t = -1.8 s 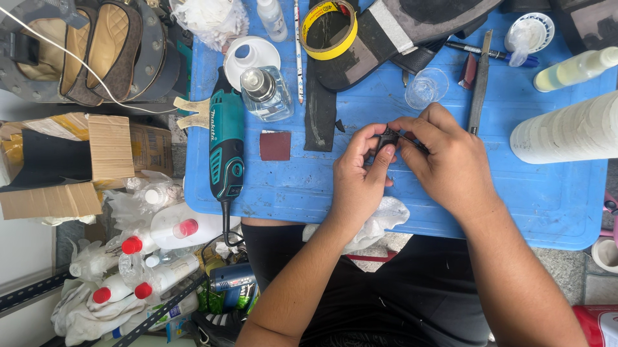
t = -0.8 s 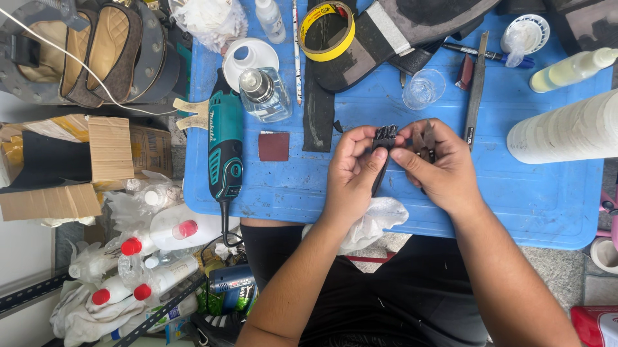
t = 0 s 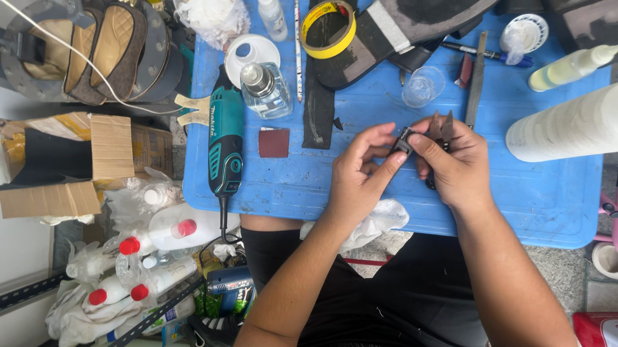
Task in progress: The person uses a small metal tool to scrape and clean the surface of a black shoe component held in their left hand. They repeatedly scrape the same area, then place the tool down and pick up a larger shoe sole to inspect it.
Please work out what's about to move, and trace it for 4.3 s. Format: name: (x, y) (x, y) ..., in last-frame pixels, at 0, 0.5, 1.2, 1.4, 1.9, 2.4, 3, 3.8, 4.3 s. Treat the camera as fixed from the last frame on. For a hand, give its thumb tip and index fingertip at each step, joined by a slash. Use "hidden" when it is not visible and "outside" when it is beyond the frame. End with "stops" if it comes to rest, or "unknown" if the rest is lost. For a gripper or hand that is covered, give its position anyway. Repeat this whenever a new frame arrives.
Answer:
black strap-like shoe piece: (402, 143) (392, 146) (391, 145) (392, 144) (387, 141) (391, 142) (389, 141) (387, 141) (384, 138)
small metal thread snips: (439, 142) (436, 155) (439, 155) (434, 153) (420, 150) (435, 152) (435, 150) (422, 151) (413, 146)
left hand: (402, 156)/(393, 128) (404, 156)/(395, 135) (401, 155)/(396, 132) (402, 155)/(396, 133) (398, 153)/(392, 131) (401, 152)/(396, 130) (399, 152)/(395, 130) (395, 152)/(392, 131) (392, 148)/(387, 126)
right hand: (417, 138)/(416, 132) (419, 160)/(415, 146) (426, 162)/(417, 136) (422, 160)/(415, 135) (409, 152)/(408, 130) (422, 156)/(416, 131) (420, 153)/(412, 127) (407, 148)/(408, 128) (402, 143)/(401, 124)

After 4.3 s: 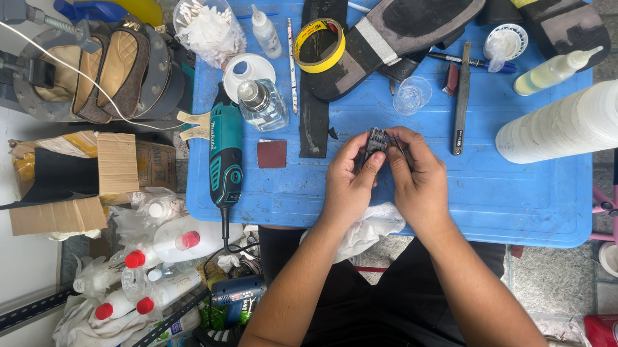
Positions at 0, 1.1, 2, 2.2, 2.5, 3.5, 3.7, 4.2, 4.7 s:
small metal thread snips: (402, 151) (413, 154) (403, 150) (403, 148) (418, 132) (423, 133) (421, 138) (419, 157) (411, 155)
right hand: (391, 149)/(389, 132) (398, 156)/(390, 131) (392, 150)/(386, 130) (393, 150)/(386, 132) (411, 138)/(405, 121) (412, 137)/(409, 120) (409, 143)/(405, 124) (400, 162)/(397, 138) (399, 158)/(394, 139)

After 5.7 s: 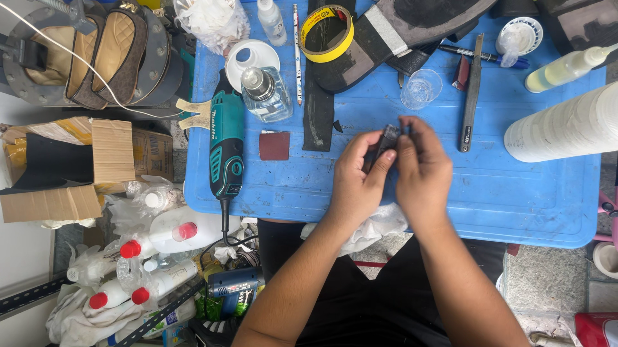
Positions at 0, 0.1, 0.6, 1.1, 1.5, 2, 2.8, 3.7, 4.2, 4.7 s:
small metal thread snips: (408, 134) (418, 124) (418, 149) (410, 145) (406, 145) (421, 147) (416, 144) (401, 142) (409, 149) (405, 151)
left hand: (394, 151)/(388, 134) (390, 152)/(384, 136) (394, 152)/(389, 131) (396, 154)/(390, 130) (394, 150)/(389, 130) (395, 154)/(390, 132) (395, 154)/(390, 131) (388, 150)/(384, 129) (390, 146)/(388, 132) (385, 142)/(390, 144)
right hand: (404, 135)/(404, 121) (412, 131)/(413, 114) (403, 154)/(399, 128) (402, 148)/(397, 129) (397, 145)/(395, 127) (406, 149)/(400, 121) (399, 146)/(395, 123) (393, 138)/(390, 118) (396, 151)/(390, 127) (394, 148)/(389, 128)

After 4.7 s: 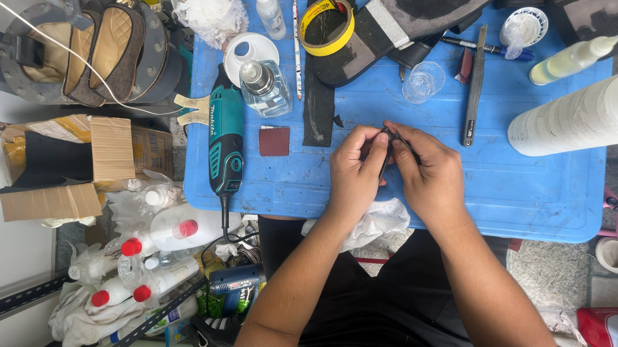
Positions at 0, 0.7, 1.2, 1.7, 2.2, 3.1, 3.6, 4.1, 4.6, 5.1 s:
black strap-like shoe piece: (380, 143) (382, 141) (385, 143) (386, 142) (382, 144) (384, 142) (385, 145) (379, 148) (404, 152) (404, 147)
small metal thread snips: (406, 145) (430, 140) (428, 146) (423, 148) (400, 145) (423, 146) (418, 145) (419, 146) (427, 145) (427, 145)
left hand: (385, 136)/(390, 138) (387, 149)/(390, 130) (389, 151)/(392, 134) (393, 148)/(392, 134) (391, 148)/(390, 132) (391, 149)/(391, 133) (392, 149)/(392, 133) (384, 147)/(378, 121) (398, 153)/(393, 139) (383, 148)/(382, 136)
right hand: (394, 142)/(390, 122) (425, 142)/(436, 116) (416, 151)/(415, 114) (410, 154)/(406, 129) (398, 151)/(395, 129) (405, 149)/(400, 125) (404, 149)/(398, 127) (414, 156)/(410, 128) (407, 163)/(414, 151) (400, 162)/(422, 156)

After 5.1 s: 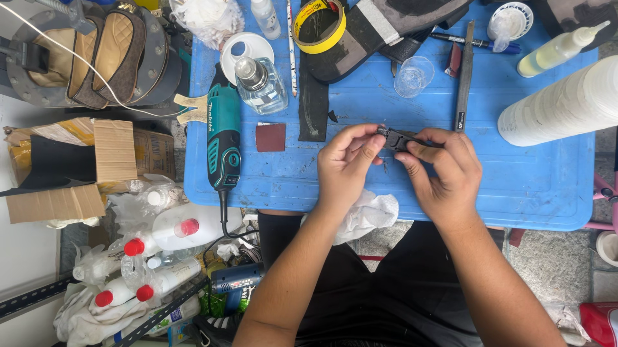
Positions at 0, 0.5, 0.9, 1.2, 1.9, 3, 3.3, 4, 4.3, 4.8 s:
black strap-like shoe piece: (398, 141) (396, 148) (398, 160) (394, 168) (404, 162) (399, 146) (398, 143) (381, 149) (386, 148) (386, 146)
small metal thread snips: (423, 139) (423, 139) (423, 139) (423, 139) (423, 139) (423, 139) (423, 139) (407, 145) (416, 127) (417, 139)
left hand: (378, 142)/(377, 130) (371, 139)/(376, 137) (373, 150)/(378, 152) (378, 145)/(380, 165) (388, 156)/(396, 161) (389, 150)/(377, 137) (389, 148)/(382, 143) (389, 147)/(383, 127) (396, 150)/(390, 128) (397, 151)/(393, 131)
right hand: (395, 155)/(415, 149) (391, 162)/(404, 140) (396, 174)/(405, 151) (401, 164)/(408, 157) (413, 157)/(418, 152) (403, 152)/(418, 147) (403, 151)/(417, 145) (400, 160)/(402, 135) (419, 134)/(424, 128) (418, 149)/(409, 133)

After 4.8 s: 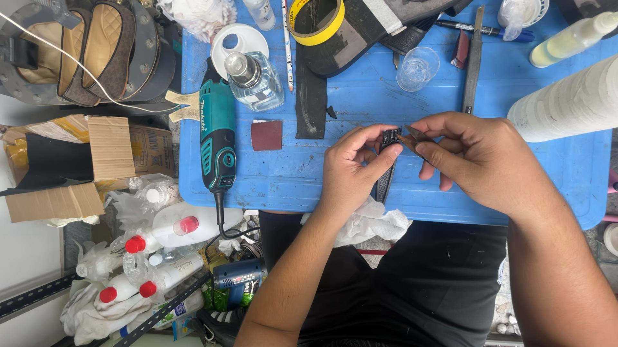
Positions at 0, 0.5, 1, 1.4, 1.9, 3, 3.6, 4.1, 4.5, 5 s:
left hand: (399, 150)/(396, 129) (399, 149)/(395, 129) (396, 146)/(392, 130) (391, 140)/(385, 123) (394, 145)/(390, 123) (390, 144)/(386, 127) (393, 144)/(389, 125) (399, 152)/(391, 132) (397, 149)/(388, 131) (393, 146)/(387, 128)
right hand: (421, 149)/(412, 131) (418, 149)/(407, 131) (411, 147)/(402, 129) (407, 147)/(406, 129) (416, 148)/(413, 127) (404, 148)/(402, 130) (415, 150)/(412, 131) (413, 155)/(402, 132) stops

